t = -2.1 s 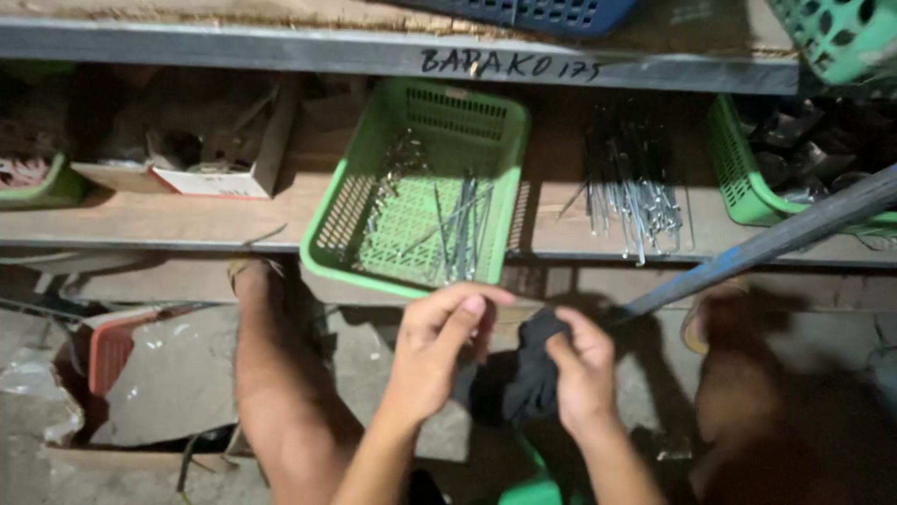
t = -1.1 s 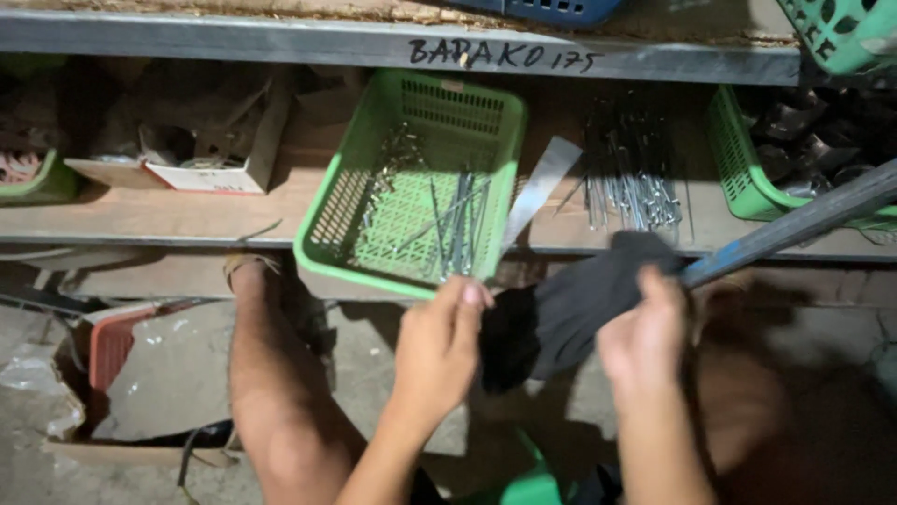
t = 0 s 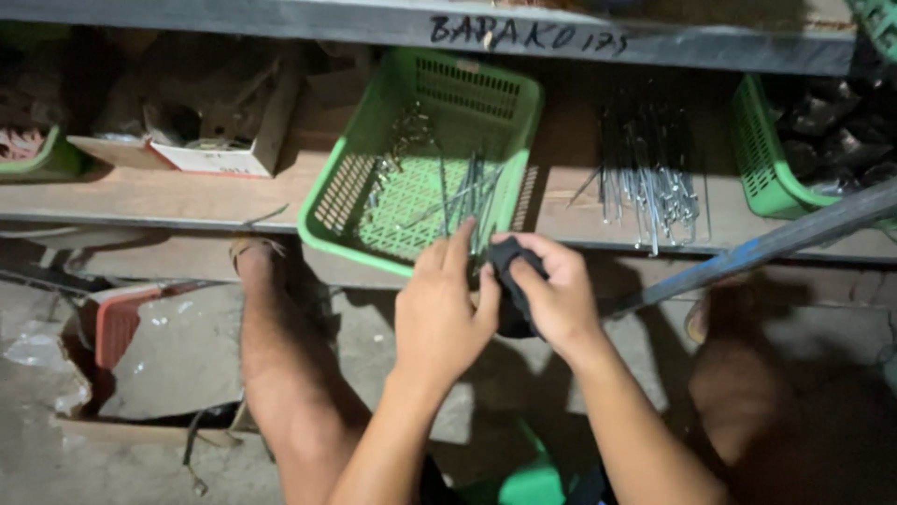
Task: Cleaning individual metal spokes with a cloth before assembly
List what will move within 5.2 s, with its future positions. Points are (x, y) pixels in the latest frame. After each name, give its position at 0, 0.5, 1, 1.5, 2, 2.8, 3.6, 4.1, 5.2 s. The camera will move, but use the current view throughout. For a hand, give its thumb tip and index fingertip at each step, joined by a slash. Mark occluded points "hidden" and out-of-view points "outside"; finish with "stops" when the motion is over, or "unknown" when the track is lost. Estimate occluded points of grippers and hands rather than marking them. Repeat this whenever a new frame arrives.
black cloth glove: (513, 281) (560, 332) (577, 302) (557, 323) (508, 329) (555, 317) (532, 306) (515, 300) (555, 315)
metal spoke: (586, 184) (586, 184) (601, 167) (574, 188) (565, 208) (580, 218) (569, 223) (551, 233) (549, 278)
left hand: (492, 278)/(471, 222) (559, 289)/(561, 270) (590, 223)/(569, 187) (596, 224)/(571, 198) (571, 250)/(557, 220) (559, 250)/(566, 247) (522, 292)/(537, 301) (515, 301)/(521, 323) (540, 293)/(545, 308)
right hand: (505, 263)/(492, 238) (569, 266)/(561, 273) (584, 244)/(589, 208) (577, 230)/(573, 217) (569, 249)/(569, 234) (571, 256)/(563, 258) (558, 269)/(561, 229) (544, 266)/(534, 255) (582, 263)/(580, 252)

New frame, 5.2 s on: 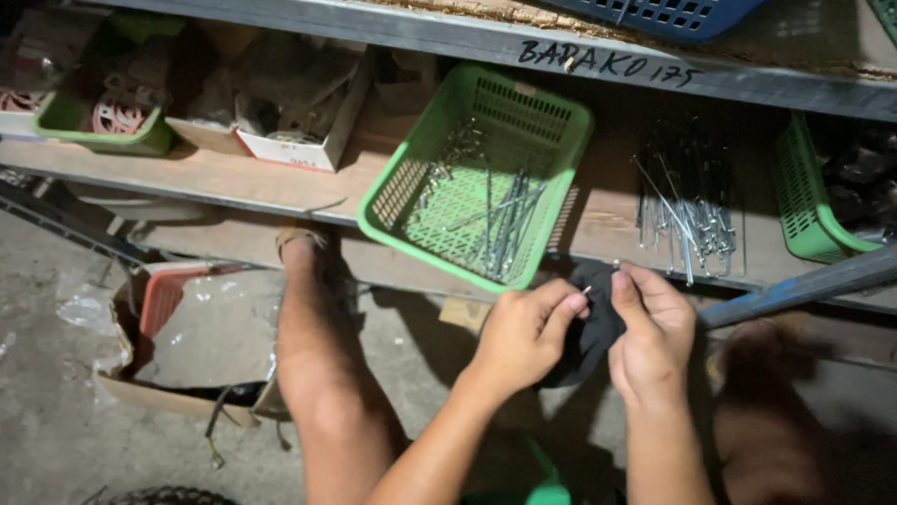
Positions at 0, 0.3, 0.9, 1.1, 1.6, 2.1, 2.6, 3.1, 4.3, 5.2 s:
black cloth glove: (589, 325) (599, 308) (577, 394) (576, 408) (612, 382) (589, 356) (598, 369) (601, 391) (612, 376) (587, 378)
metal spoke: (589, 288) (594, 288) (581, 323) (588, 341) (578, 313) (584, 296) (589, 299) (574, 316) (564, 333) (576, 317)
left hand: (578, 302)/(582, 317) (575, 305)/(582, 328) (571, 330)/(562, 327) (574, 343)/(559, 353) (571, 320)/(535, 314) (544, 318)/(556, 299) (554, 321)/(552, 313) (562, 326)/(537, 319) (539, 337)/(516, 342) (561, 333)/(551, 330)
right hand: (622, 278)/(620, 267) (617, 270)/(635, 254) (627, 294)/(605, 326) (629, 323)/(618, 363) (617, 304)/(618, 316) (625, 282)/(628, 316) (640, 285)/(630, 320) (618, 304)/(627, 325) (595, 317)/(614, 339) (609, 300)/(597, 328)

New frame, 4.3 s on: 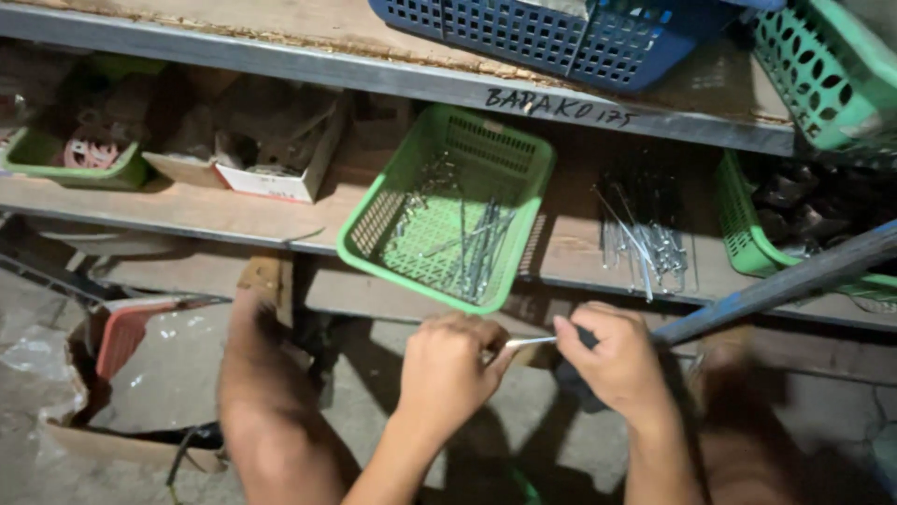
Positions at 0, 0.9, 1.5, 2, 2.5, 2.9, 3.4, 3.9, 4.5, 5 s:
black cloth glove: (577, 379) (557, 383) (579, 407) (548, 384) (577, 340) (553, 374) (559, 371) (555, 410) (562, 331) (554, 401)
metal spoke: (533, 341) (544, 327) (540, 339) (555, 330) (542, 340) (540, 334) (553, 326) (554, 338) (523, 327) (543, 319)
left hand: (511, 346)/(490, 351) (531, 341)/(522, 339) (527, 354)/(519, 347) (543, 349)/(540, 343) (529, 356)/(521, 363) (531, 354)/(543, 378) (536, 353)/(540, 359) (534, 346)/(530, 342) (503, 341)/(500, 337) (521, 339)/(526, 335)
right hand: (560, 325)/(578, 344) (573, 309)/(563, 336) (559, 333)/(577, 353) (583, 317)/(564, 334) (564, 325)/(576, 347) (559, 308)/(565, 316) (576, 299)/(578, 321) (596, 322)/(575, 343) (554, 315)/(560, 323) (572, 314)/(563, 308)

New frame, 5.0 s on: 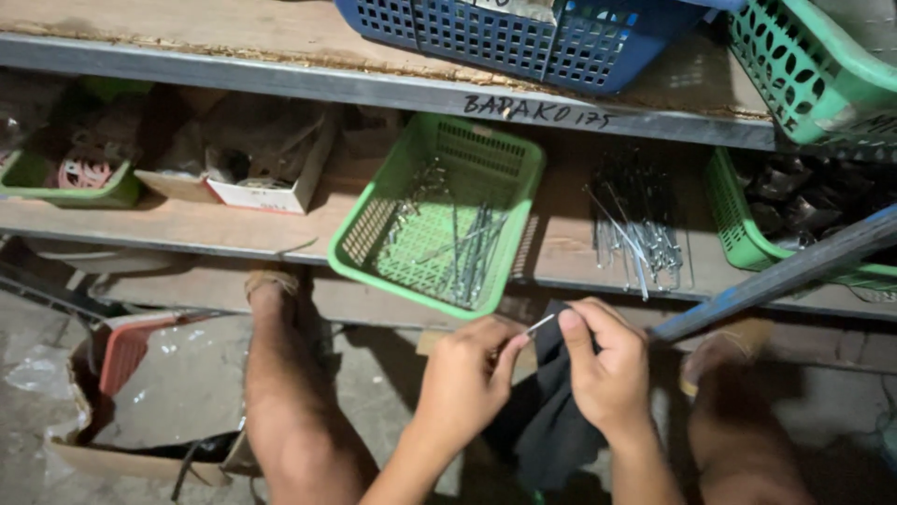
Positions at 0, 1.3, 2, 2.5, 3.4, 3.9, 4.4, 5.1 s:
black cloth glove: (549, 407) (550, 385) (550, 425) (569, 349) (551, 381) (534, 405) (524, 387) (527, 409)
metal spoke: (537, 325) (553, 344) (522, 361) (555, 331) (548, 326) (529, 347) (502, 328) (529, 383)
left hand: (516, 345)/(521, 342) (553, 360)/(532, 372) (538, 371)/(490, 352) (540, 370)/(526, 377) (529, 350)/(532, 354) (517, 348)/(520, 342) (482, 317)/(485, 311) (507, 329)/(514, 324)
right hand: (565, 319)/(557, 313) (577, 327)/(560, 326) (576, 393)/(585, 411) (575, 304)/(583, 292) (564, 318)/(548, 310) (532, 361)/(524, 353) (519, 350)/(510, 340) (530, 351)/(519, 339)

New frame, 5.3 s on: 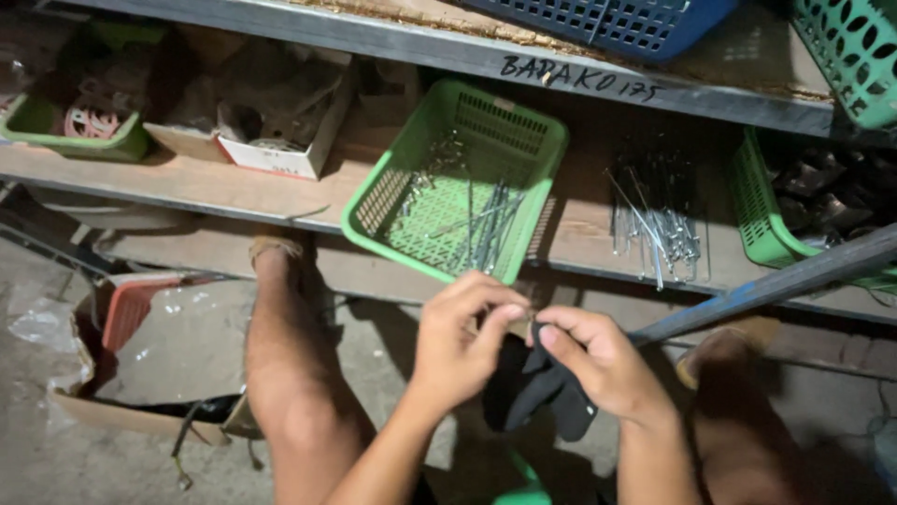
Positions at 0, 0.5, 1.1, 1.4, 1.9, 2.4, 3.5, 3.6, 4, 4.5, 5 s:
black cloth glove: (540, 390) (536, 391) (527, 376) (551, 394) (547, 386) (547, 386) (534, 363) (536, 375) (554, 385) (558, 353) (561, 351)
metal spoke: (549, 344) (535, 306) (522, 302) (537, 312) (531, 329) (532, 326) (508, 320) (512, 327) (511, 314) (542, 340) (552, 323)
left hand: (516, 313)/(521, 310) (522, 304)/(527, 303) (499, 291)/(505, 287) (519, 303)/(522, 300) (516, 324)/(520, 324) (520, 327)/(525, 327) (482, 315)/(484, 311) (493, 325)/(492, 328) (463, 313)/(465, 314) (518, 353)/(517, 350) (519, 345)/(513, 345)
right hand: (544, 338)/(529, 339) (539, 319)/(527, 309) (536, 325)/(525, 318) (547, 331)/(532, 320) (546, 342)/(533, 338) (543, 339)/(532, 330) (538, 335)/(533, 333) (531, 337)/(524, 331) (566, 329)/(560, 319) (565, 328)/(560, 311) (580, 302)/(576, 302)

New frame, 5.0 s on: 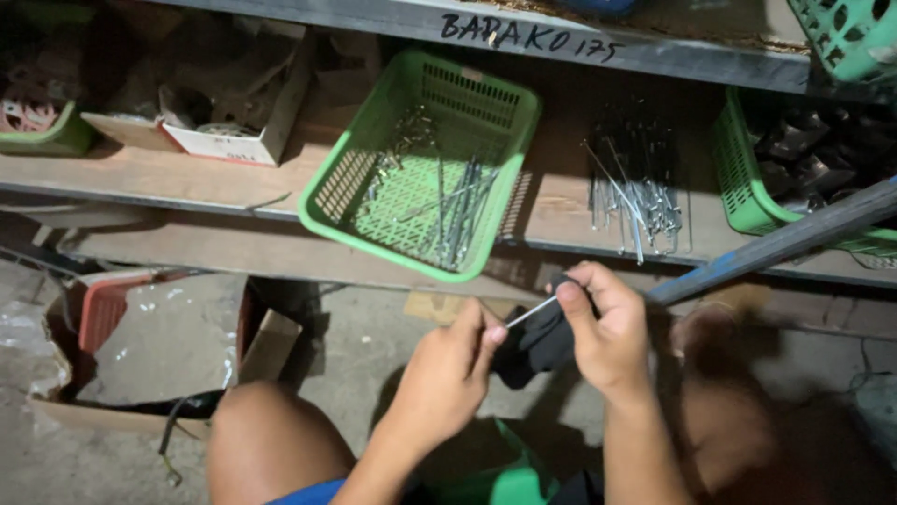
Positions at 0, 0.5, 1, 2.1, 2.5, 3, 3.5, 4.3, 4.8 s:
black cloth glove: (540, 341) (542, 345) (540, 342) (541, 338) (525, 342) (513, 365) (611, 336) (618, 320) (594, 306)
metal spoke: (530, 313) (531, 312) (526, 311) (521, 314) (485, 253) hidden hidden hidden hidden
metal spoke: (614, 187) (614, 187) (614, 187) (614, 187) (614, 187) (614, 187) (614, 187) (640, 218) (669, 216)
left hand: (496, 336)/(491, 336) (500, 334)/(499, 339) (493, 331)/(496, 331) (509, 345)/(509, 326) (473, 296)/(471, 303) (462, 206)/(455, 205) (623, 259)/(619, 255) (631, 245)/(628, 256) (569, 282)/(584, 293)
right hand: (557, 289)/(554, 289) (557, 288)/(556, 296) (551, 291)/(552, 299) (553, 284)/(549, 278) (539, 284)/(522, 300) (504, 294)/(497, 294) (654, 271)/(655, 259) (645, 267)/(640, 255) (627, 252)/(608, 246)

